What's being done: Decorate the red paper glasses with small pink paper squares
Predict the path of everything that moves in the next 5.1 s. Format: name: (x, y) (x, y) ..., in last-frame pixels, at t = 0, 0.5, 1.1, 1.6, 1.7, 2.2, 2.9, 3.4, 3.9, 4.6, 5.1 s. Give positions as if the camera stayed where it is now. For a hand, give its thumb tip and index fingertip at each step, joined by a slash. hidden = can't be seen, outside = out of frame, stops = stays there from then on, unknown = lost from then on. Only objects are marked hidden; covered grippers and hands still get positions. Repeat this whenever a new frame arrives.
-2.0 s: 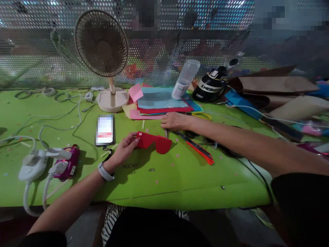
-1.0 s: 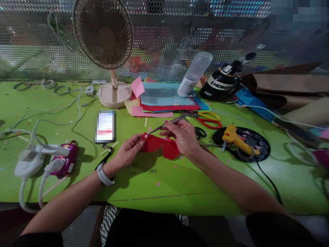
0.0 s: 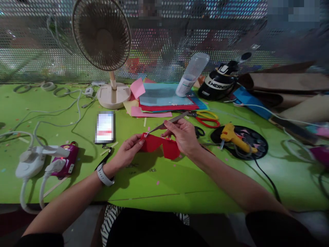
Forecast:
red paper glasses: (161, 144) (160, 144) (158, 138) (151, 125) (150, 124) (153, 128) (154, 129) (182, 188) (183, 195) (170, 175) (160, 141)
metal tweezers: (168, 123) (174, 124) (175, 120) stops
yellow hot glue gun: (233, 137) (233, 137) (233, 137) (233, 137) (233, 137) (236, 133) (245, 121) (219, 114) hidden (215, 110) (204, 112)
translucent dried glue strand: hidden hidden hidden hidden hidden hidden hidden hidden (186, 159) (180, 144) (182, 154)
left hand: (145, 141)/(148, 138) (144, 140)/(146, 136) (142, 136)/(141, 131) (135, 131)/(134, 125) (135, 130)/(133, 125) (138, 132)/(137, 128) (138, 133)/(138, 128) (161, 162)/(167, 144) (179, 175)/(176, 181) (165, 154)/(175, 142) (146, 129)/(147, 129)
right hand: (164, 122)/(166, 125) (167, 120)/(172, 121) (221, 129)/(220, 131) (217, 141)/(216, 143) (225, 141)/(224, 141) (233, 142)/(235, 135) (223, 123)/(224, 121) (197, 104)/(184, 117) (204, 127)/(191, 137) (190, 104)/(186, 113) (178, 119)/(178, 126)

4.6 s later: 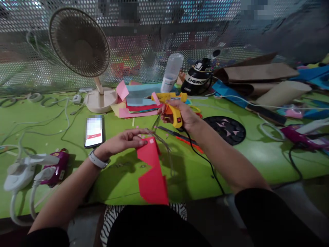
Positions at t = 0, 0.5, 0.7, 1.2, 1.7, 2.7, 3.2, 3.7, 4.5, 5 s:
red paper glasses: (154, 169) (146, 139) (143, 130) (141, 130) (141, 131) (141, 131) (141, 129) (141, 118) (135, 113) (132, 113)
yellow hot glue gun: (173, 105) (166, 111) (161, 124) (162, 132) (162, 134) (161, 134) (179, 128) (199, 121) (206, 129) (206, 129)
translucent dried glue strand: (160, 139) (165, 148) hidden hidden hidden hidden hidden (148, 135) (151, 134) (192, 103)
left hand: (147, 150)/(157, 138) (132, 129)/(133, 129) (133, 128)/(135, 127) (137, 130)/(137, 129) (137, 131)/(138, 130) (137, 131)/(138, 130) (137, 131)/(138, 129) (125, 122)/(124, 121) (118, 119)/(116, 118) (117, 119)/(115, 118)
right hand: (167, 102)/(165, 111) (157, 117)/(159, 123) (152, 130)/(156, 140) (151, 138)/(157, 144) (151, 141)/(155, 147) (151, 141)/(157, 147) unknown

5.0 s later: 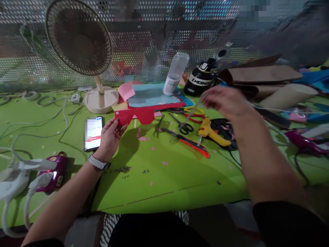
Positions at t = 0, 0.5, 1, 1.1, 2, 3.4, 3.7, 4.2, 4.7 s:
metal tweezers: (160, 123) (158, 123) (162, 124) (163, 122) (168, 121) (163, 127) (163, 125) (169, 130) (164, 134)
translucent dried glue strand: (198, 104) (263, 77) stops
right hand: (201, 94)/(199, 100) (156, 121)/(163, 124) (161, 117)/(163, 118) (163, 115)/(165, 115) (159, 120)/(161, 125) (155, 128)/(154, 130) (154, 127)/(154, 129) (161, 134)/(157, 134) (158, 139)/(152, 134)

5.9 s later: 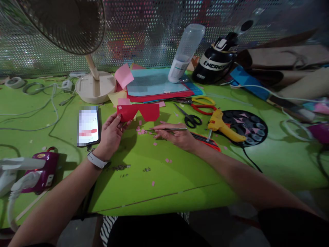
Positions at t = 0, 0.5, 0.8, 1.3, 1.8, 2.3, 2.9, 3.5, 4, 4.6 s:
red paper glasses: (139, 110) (138, 110) (138, 110) (146, 114) (146, 117) (146, 118) (145, 118) (147, 120) stops
metal tweezers: (167, 130) (167, 132) (168, 131) (176, 119) (167, 113) (167, 113) (166, 115) stops
small pink paper square: (143, 132) (143, 131) (144, 131) (144, 126) (133, 119) (133, 119) (132, 119) (133, 121) stops
left hand: (122, 115)/(119, 114) (121, 115)/(119, 114) (122, 115)/(119, 115) (130, 120)/(129, 117) (132, 123)/(132, 119) (133, 123)/(132, 119) (131, 123)/(131, 120) (133, 125)/(133, 121) stops
right hand: (158, 134)/(152, 129) (158, 135)/(152, 131) (158, 134)/(153, 131) (167, 119)/(162, 120) (156, 113)/(152, 114) (156, 112)/(153, 115) (157, 112)/(154, 115) (156, 114)/(154, 117) stops

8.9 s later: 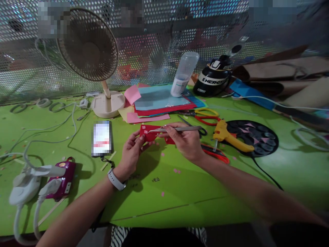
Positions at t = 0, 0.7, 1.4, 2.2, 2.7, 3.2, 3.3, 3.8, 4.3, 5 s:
red paper glasses: (156, 131) (156, 131) (157, 132) (159, 133) (163, 136) (161, 134) (160, 132) (157, 132) (161, 134) (162, 134)

